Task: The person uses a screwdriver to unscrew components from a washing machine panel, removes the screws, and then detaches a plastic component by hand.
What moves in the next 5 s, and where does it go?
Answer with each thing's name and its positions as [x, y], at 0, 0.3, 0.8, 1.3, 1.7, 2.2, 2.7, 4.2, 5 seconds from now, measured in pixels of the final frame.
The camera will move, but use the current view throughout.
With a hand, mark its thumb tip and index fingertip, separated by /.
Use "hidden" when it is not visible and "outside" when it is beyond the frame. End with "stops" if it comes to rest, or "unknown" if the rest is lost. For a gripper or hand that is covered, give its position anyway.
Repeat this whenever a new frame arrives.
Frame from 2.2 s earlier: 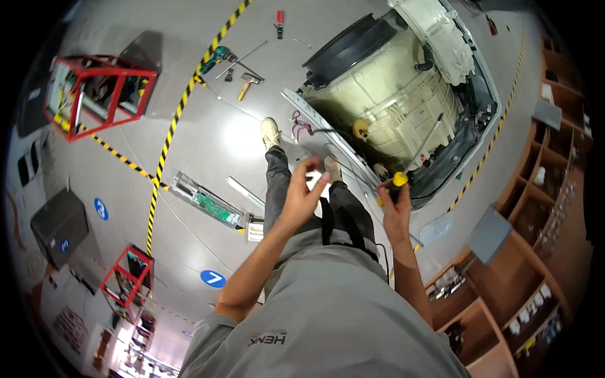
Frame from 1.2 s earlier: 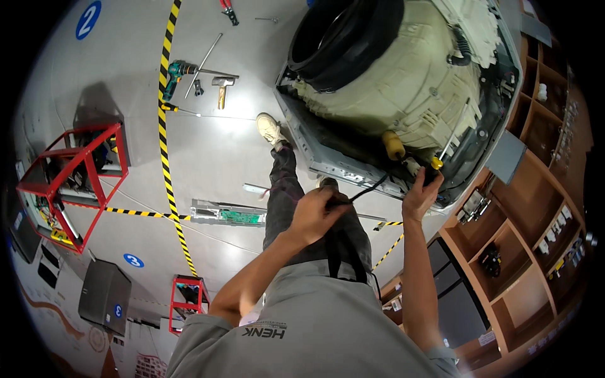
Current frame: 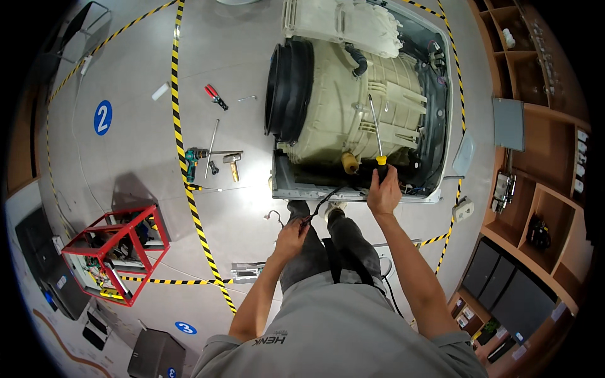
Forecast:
black wiring harness: [315, 212] [315, 209] [314, 205] [312, 204] [310, 202] [311, 201] [313, 208] [329, 194] [329, 194]
tan cylindrical part with black hose: [350, 163] [350, 163] [350, 163] [350, 163] [350, 163] [350, 163] [350, 163] [350, 163] [269, 157]
left hand: [308, 226]/[303, 224] [307, 226]/[304, 221] [307, 226]/[304, 219] [307, 226]/[303, 221] [308, 223]/[303, 215] [307, 220]/[300, 207] [308, 219]/[302, 210] [350, 192]/[344, 185] [252, 150]/[247, 153]

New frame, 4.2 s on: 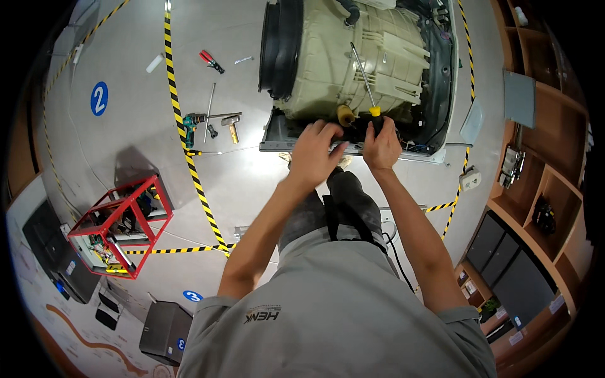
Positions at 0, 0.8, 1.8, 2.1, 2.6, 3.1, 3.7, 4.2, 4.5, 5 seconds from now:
yellow and black screwdriver: [370, 95] [368, 96] [372, 94] [365, 94] [407, 121] [461, 165] [462, 220] [468, 221] [473, 201] [493, 171]
tan cylindrical part with black hose: [345, 115] [254, 109] [229, 136] [246, 93] [246, 93] hidden hidden hidden hidden hidden
left hand: [344, 144]/[337, 137] [240, 106]/[237, 109] [226, 149]/[225, 148] [221, 140]/[211, 137] [260, 125]/[244, 117] [430, 135]/[421, 114] [424, 110]/[420, 92] [413, 105]/[408, 86] [403, 105]/[393, 86] [391, 98]/[375, 91]
right hand: [371, 123]/[382, 118] [369, 125]/[380, 119] [373, 123]/[384, 117] [368, 124]/[379, 120] [401, 150]/[414, 144] [453, 181]/[454, 179] [454, 226]/[451, 228] [461, 226]/[458, 228] [467, 206]/[464, 210] [490, 175]/[487, 181]

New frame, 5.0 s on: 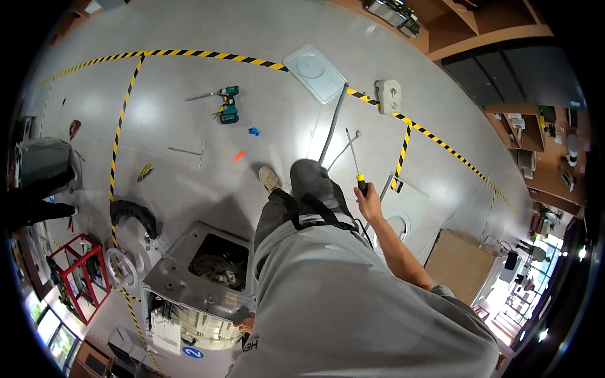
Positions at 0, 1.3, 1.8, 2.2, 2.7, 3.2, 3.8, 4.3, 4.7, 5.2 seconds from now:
yellow and black screwdriver: [357, 167] [361, 130] [384, 192] [393, 172] [383, 173] [390, 151] [382, 146] [380, 133] stops
square metal bracket with bolt: [392, 91] [392, 91] [392, 91] [392, 91] [392, 91] [392, 91] [389, 95] [389, 95] [389, 78] [409, 57]
square metal bracket with bolt: [394, 105] [394, 105] [394, 105] [394, 105] [394, 105] [394, 105] [394, 105] [396, 109] [402, 108] [403, 128]
right hand: [356, 188]/[364, 189] [370, 146]/[376, 147] [380, 206]/[382, 215] [387, 184]/[383, 193] [378, 179]/[370, 187] [387, 152]/[380, 157] [375, 146]/[375, 151] [386, 114]/[393, 118] [394, 109]/[396, 113] [393, 126]/[386, 135]

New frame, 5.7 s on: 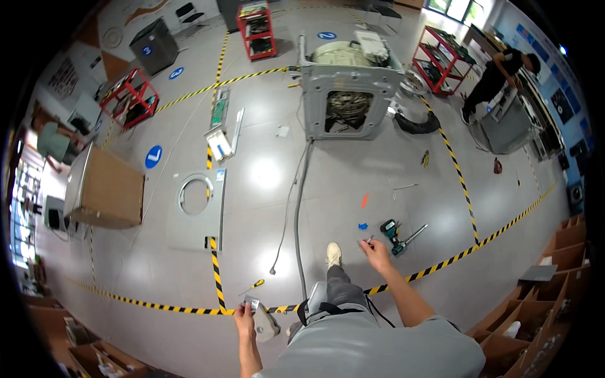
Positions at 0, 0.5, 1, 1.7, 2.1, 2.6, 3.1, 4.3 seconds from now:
square metal bracket with bolt: [251, 303] [299, 192] [312, 101] [318, 71] [318, 65] [317, 66] hidden [331, 68]
square metal bracket with bolt: [368, 243] [407, 177] [384, 88] [356, 70] [355, 79] [354, 75] [355, 69] [352, 58]
left hand: [247, 302]/[250, 303] [297, 190]/[299, 194] [307, 100]/[308, 103] [313, 70]/[315, 73] stops
right hand: [362, 243]/[363, 245] [406, 177]/[404, 179] [386, 91]/[386, 93] [356, 72]/[361, 75] [357, 81]/[359, 83] [356, 77]/[357, 78] [356, 72]/[357, 72] [335, 63]/[336, 65]

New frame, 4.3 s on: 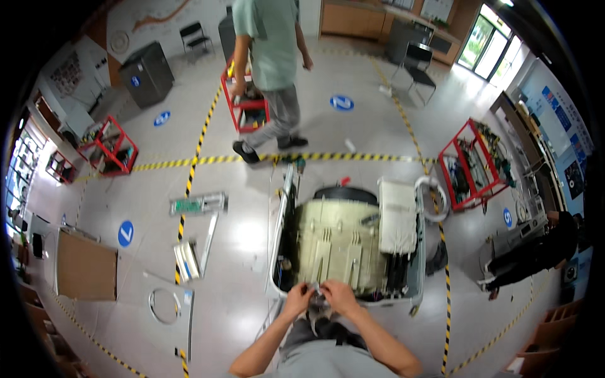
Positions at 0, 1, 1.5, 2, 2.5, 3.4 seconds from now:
right hand: [321, 290]/[322, 288] [318, 286]/[318, 286] [322, 285]/[321, 284] [323, 284]/[323, 283] [325, 285]/[325, 284] [320, 275]/[321, 275]

